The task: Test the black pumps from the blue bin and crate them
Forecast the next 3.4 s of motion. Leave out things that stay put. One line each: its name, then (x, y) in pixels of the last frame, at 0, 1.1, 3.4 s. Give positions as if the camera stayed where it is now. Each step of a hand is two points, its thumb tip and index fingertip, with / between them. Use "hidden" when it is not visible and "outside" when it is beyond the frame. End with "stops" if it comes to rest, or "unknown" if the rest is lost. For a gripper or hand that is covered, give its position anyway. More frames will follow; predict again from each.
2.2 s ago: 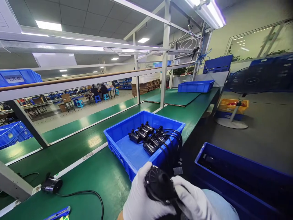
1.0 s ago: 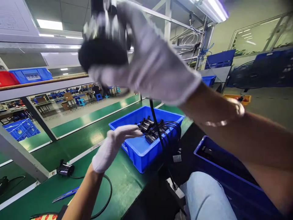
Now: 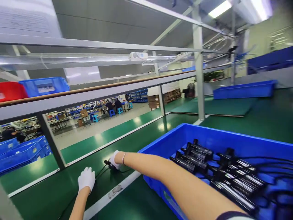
left hand: (96, 171)/(93, 169) outside unknown

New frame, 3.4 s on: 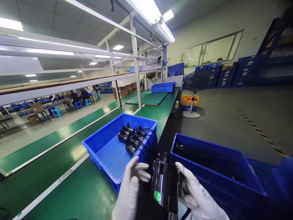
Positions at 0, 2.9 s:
left hand: (139, 180)/(138, 159) (76, 137)/(76, 136)

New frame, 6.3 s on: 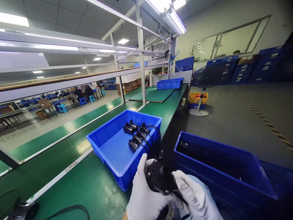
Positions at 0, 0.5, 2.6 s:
black pump with cable: (159, 177) (150, 177) outside
left hand: (175, 195)/(143, 155) (163, 189)/(144, 162) (69, 159)/(68, 153)
right hand: (174, 177)/(173, 191) (164, 163)/(161, 179) (82, 126)/(83, 124)

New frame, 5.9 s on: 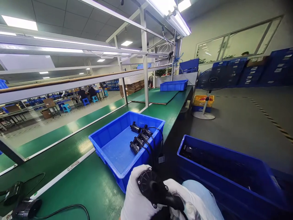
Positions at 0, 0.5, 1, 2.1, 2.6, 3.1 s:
black pump with cable: (151, 186) (153, 184) (156, 180) hidden (87, 99) (89, 138)
left hand: (166, 200)/(149, 170) (166, 196)/(150, 171) (123, 178)/(130, 172) (111, 174)/(138, 164) (79, 149)/(76, 145) (76, 153)/(73, 150)

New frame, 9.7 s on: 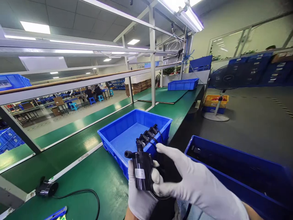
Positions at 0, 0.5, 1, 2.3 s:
black pump with cable: (143, 170) (119, 116) (98, 66) (87, 138)
black pump with cable: (141, 143) (141, 143) (141, 143) (138, 135)
left hand: (132, 159)/(157, 166) (118, 148)/(146, 143) (89, 141)/(91, 141) (118, 129)/(114, 125)

